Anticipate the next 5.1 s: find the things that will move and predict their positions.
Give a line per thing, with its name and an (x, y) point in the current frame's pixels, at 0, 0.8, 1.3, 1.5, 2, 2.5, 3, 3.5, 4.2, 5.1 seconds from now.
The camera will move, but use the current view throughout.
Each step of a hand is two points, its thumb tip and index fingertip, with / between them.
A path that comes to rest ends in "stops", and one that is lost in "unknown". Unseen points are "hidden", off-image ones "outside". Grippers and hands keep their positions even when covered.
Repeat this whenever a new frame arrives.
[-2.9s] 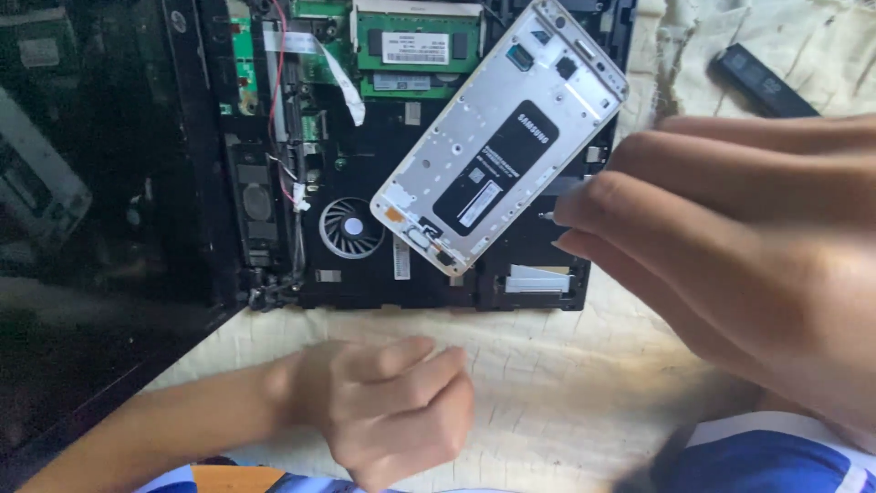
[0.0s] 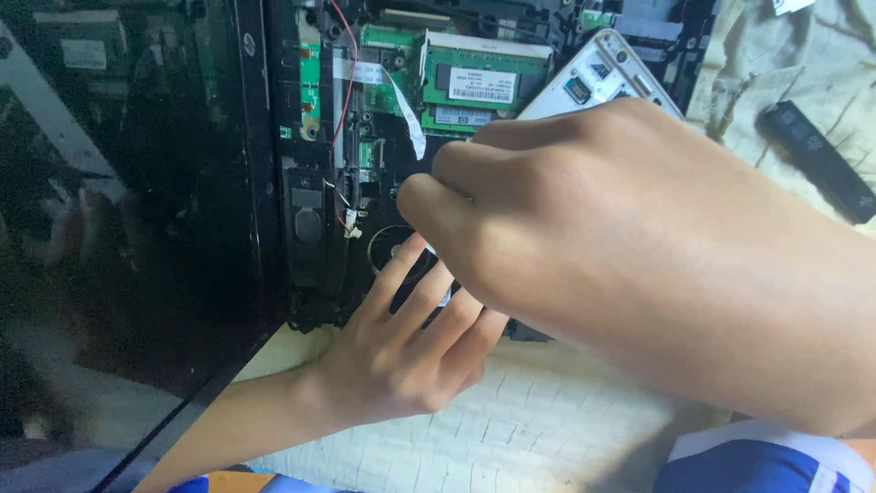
left hand: (486, 330)/(504, 292) (478, 344)/(484, 328) (496, 357)/(505, 318) (479, 346)/(487, 325) (478, 343)/(474, 333) (476, 345)/(475, 329) (475, 341)/(476, 327) (474, 343)/(470, 329) (474, 345)/(481, 320) (461, 342)/(481, 325)
right hand: (721, 218)/(744, 213) (450, 233)/(421, 210) (434, 244)/(421, 217) (432, 227)/(431, 220) (433, 211)/(432, 218) (376, 235)/(431, 213) (450, 214)/(442, 218) (446, 221)/(446, 227) (465, 242)/(451, 218) (453, 244)/(437, 222)

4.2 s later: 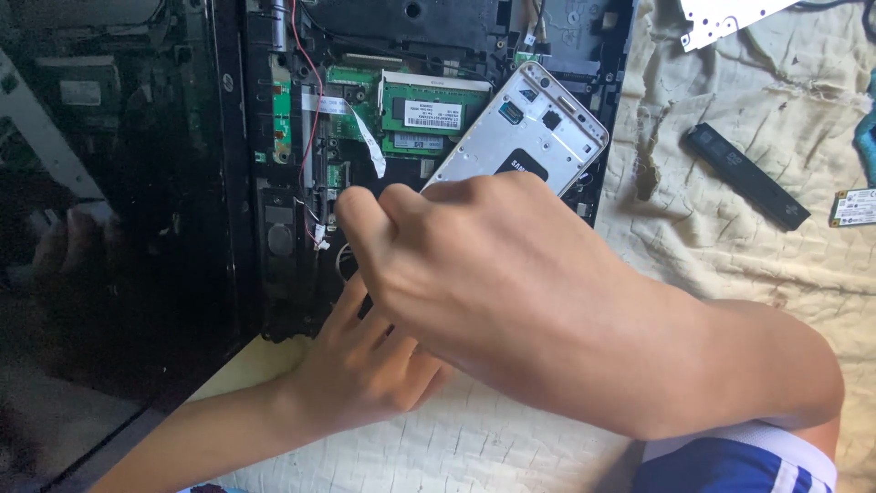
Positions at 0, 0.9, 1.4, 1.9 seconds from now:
right hand: (419, 244)/(404, 222) (408, 246)/(393, 226) (425, 246)/(403, 220) (387, 234)/(374, 220)

